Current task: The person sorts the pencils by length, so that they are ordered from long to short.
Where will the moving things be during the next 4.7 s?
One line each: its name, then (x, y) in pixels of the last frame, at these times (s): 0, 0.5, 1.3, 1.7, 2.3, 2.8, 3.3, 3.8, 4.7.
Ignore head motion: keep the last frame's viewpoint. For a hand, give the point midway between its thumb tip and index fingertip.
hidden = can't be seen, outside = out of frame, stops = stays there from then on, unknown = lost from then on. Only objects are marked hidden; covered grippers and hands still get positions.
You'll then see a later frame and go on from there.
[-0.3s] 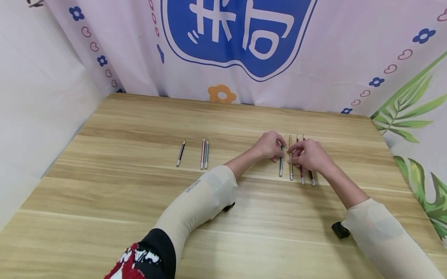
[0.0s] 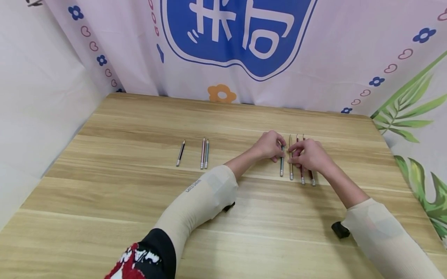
left hand: (279, 151) (279, 151) (278, 151) (272, 148) (263, 146) (255, 143) (247, 140) (239, 139) (221, 138)
right hand: (283, 156) (283, 156) (283, 154) (282, 153) (277, 151) (275, 150) (271, 150) (266, 151) (257, 151)

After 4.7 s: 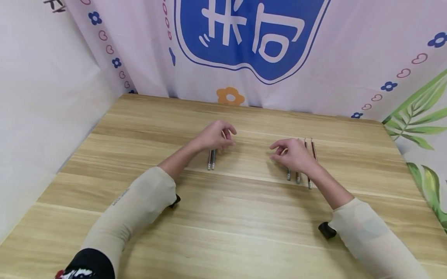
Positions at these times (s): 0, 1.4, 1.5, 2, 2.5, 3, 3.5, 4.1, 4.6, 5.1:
left hand: (229, 140) (216, 138) (214, 137) (207, 136) (201, 137) (196, 137) (194, 137) stops
right hand: (264, 153) (253, 150) (251, 150) (243, 150) (229, 152) (219, 152) (208, 151) (204, 150) stops

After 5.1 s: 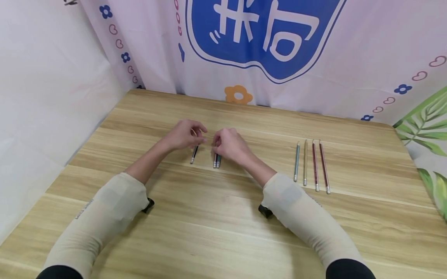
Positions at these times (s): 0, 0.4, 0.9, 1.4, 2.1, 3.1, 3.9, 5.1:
short red pencil: (215, 153) (215, 154) (213, 153) (215, 155) (215, 156) (215, 149) (227, 144) (248, 146)
left hand: (200, 137) (201, 138) (200, 138) (200, 137) (200, 137) (199, 137) (207, 139) (217, 145)
right hand: (208, 149) (206, 151) (204, 151) (207, 150) (207, 149) (205, 146) (216, 140) (239, 142)

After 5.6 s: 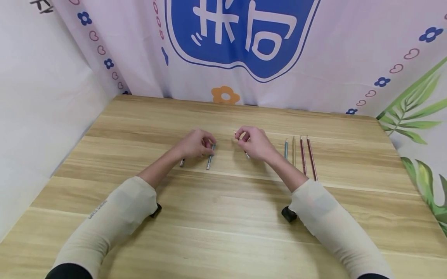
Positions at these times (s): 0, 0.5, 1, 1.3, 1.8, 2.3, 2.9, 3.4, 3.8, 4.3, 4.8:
short red pencil: (242, 146) (250, 145) (259, 145) (262, 146) (266, 146) (271, 149) (275, 151) (276, 154) stops
short teal pencil: (211, 156) (211, 156) (211, 155) (211, 155) (211, 155) (209, 155) (209, 155) (212, 153) (216, 153) (222, 153) (227, 153)
left hand: (209, 149) (211, 150) (211, 151) (211, 150) (211, 151) (210, 150) (210, 149) (213, 148) (217, 146) (223, 145) (228, 145)
right hand: (232, 140) (240, 139) (249, 140) (253, 140) (257, 141) (262, 143) (266, 146) (268, 148) (270, 149) stops

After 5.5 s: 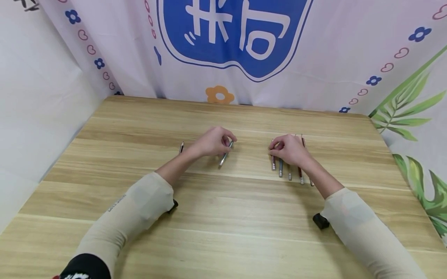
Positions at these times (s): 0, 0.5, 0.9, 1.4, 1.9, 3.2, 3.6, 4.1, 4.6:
short teal pencil: (226, 153) (231, 155) (240, 155) (246, 154) (252, 155) (264, 156) stops
left hand: (228, 146) (233, 146) (240, 147) (246, 147) (251, 149) (262, 151) stops

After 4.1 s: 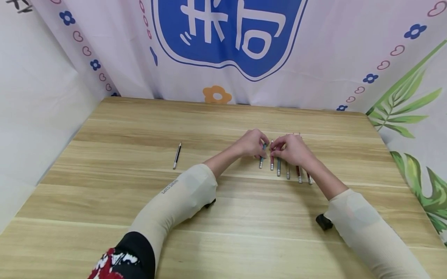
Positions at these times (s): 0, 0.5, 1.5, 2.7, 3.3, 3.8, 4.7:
left hand: (262, 150) (262, 150) (262, 149) (259, 150) (245, 146) (230, 143) (204, 139)
right hand: (265, 152) (264, 152) (263, 152) (263, 152) (262, 150) (257, 151) (255, 152)

